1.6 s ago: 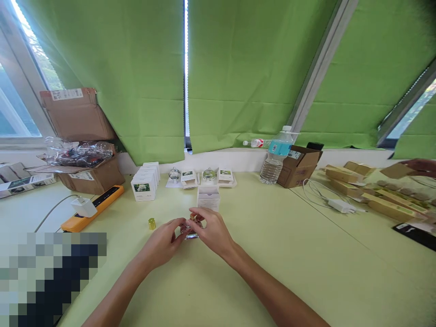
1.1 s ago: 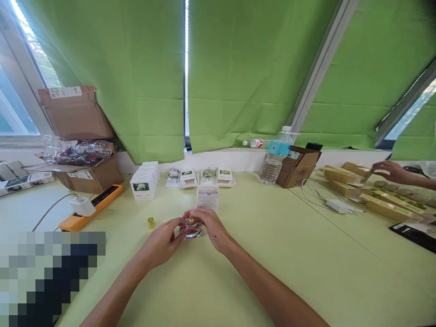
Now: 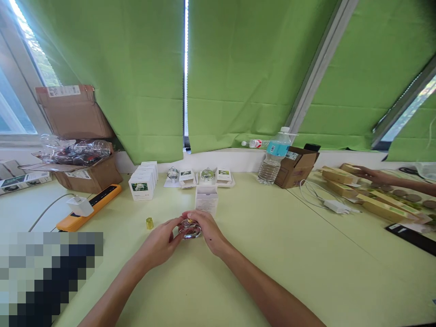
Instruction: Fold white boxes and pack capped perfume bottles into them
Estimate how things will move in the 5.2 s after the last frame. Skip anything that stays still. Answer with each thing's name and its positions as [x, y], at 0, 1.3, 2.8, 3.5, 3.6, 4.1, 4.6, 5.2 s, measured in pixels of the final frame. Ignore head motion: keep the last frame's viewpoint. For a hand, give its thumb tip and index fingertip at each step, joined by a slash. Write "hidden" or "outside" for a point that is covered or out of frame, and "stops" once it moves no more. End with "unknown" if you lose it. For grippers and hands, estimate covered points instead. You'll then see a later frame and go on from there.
gold perfume cap: [149, 223] [149, 223] [149, 218] [172, 213] [173, 213] [183, 223] [192, 211] [193, 213]
left hand: [184, 232]/[189, 223] [182, 227]/[182, 218] [153, 221]/[151, 221] [174, 213]/[175, 205] [175, 213]/[175, 206] [180, 219]/[185, 220] [170, 211]/[180, 213] [185, 230]/[188, 225]
right hand: [190, 215]/[185, 216] [202, 203]/[194, 212] [204, 212]/[204, 222] [203, 206]/[203, 214] [204, 206]/[201, 211] [188, 231]/[184, 216] [194, 216]/[190, 208] [196, 215]/[193, 206]

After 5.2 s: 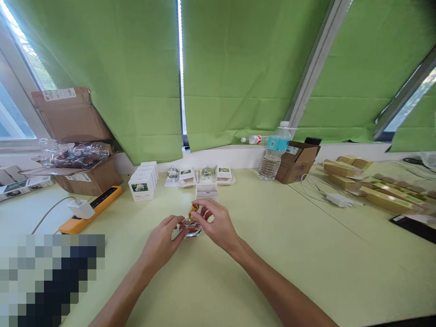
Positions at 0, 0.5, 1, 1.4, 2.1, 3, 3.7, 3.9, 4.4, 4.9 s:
round glass perfume bottle: [191, 228] [191, 230] [190, 230] [190, 230] [191, 229] [192, 230] [215, 189] [226, 180] [214, 189] [200, 198]
gold perfume cap: [193, 212] [191, 216] [190, 217] [190, 217] [189, 219] [194, 217] [231, 185] [243, 179] [232, 187] [217, 197]
white perfume box: [206, 193] [206, 193] [206, 193] [206, 193] [206, 193] [206, 193] [206, 193] [214, 202] [209, 211] [199, 218]
left hand: [186, 229]/[188, 224] [187, 229]/[189, 224] [186, 229]/[189, 225] [186, 229]/[189, 225] [186, 229]/[189, 225] [188, 233]/[189, 224] [192, 207]/[190, 191] [202, 204]/[205, 192] [197, 213]/[201, 203] [189, 219]/[191, 204]
right hand: [196, 213]/[193, 205] [193, 219]/[187, 213] [193, 219]/[187, 216] [193, 219]/[187, 217] [193, 218]/[187, 216] [193, 233]/[193, 229] [218, 193]/[225, 201] [228, 187]/[233, 194] [216, 196]/[216, 186] [205, 207]/[204, 194]

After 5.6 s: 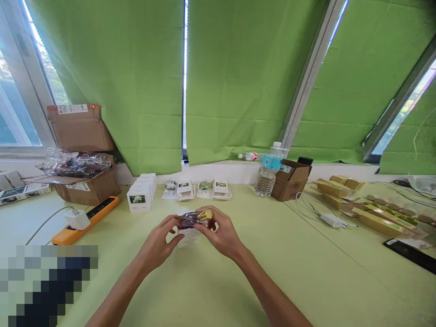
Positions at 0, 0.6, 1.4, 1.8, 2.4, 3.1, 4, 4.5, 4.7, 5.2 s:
round glass perfume bottle: [190, 220] [189, 226] [188, 227] [188, 229] [186, 232] [186, 228] [190, 222] [191, 223] [191, 223] hidden
gold perfume cap: [206, 216] [197, 222] [194, 224] [195, 228] [191, 232] [191, 227] [191, 221] stops
left hand: [182, 234]/[186, 231] [183, 237]/[185, 224] [189, 241]/[191, 232] [190, 241]/[192, 234] [190, 242]/[193, 234] [190, 240]/[193, 233] [182, 220]/[190, 218] stops
right hand: [198, 226]/[197, 215] [196, 233]/[191, 219] [196, 235]/[191, 222] [196, 237]/[189, 229] [194, 237]/[187, 233] [193, 235]/[189, 234] [203, 217]/[200, 227] [201, 219]/[200, 221] [204, 217]/[198, 220] [202, 224]/[195, 219]

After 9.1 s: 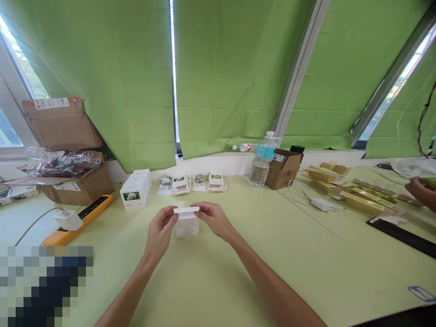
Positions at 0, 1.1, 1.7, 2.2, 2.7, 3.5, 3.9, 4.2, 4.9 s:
right hand: [196, 212]/[191, 208] [200, 210]/[192, 207] [196, 215]/[190, 209] [197, 211]/[190, 210] [196, 211]/[190, 210] [196, 212]/[192, 208] [195, 210]/[191, 212] [197, 224]/[200, 231] [197, 221]/[196, 226]

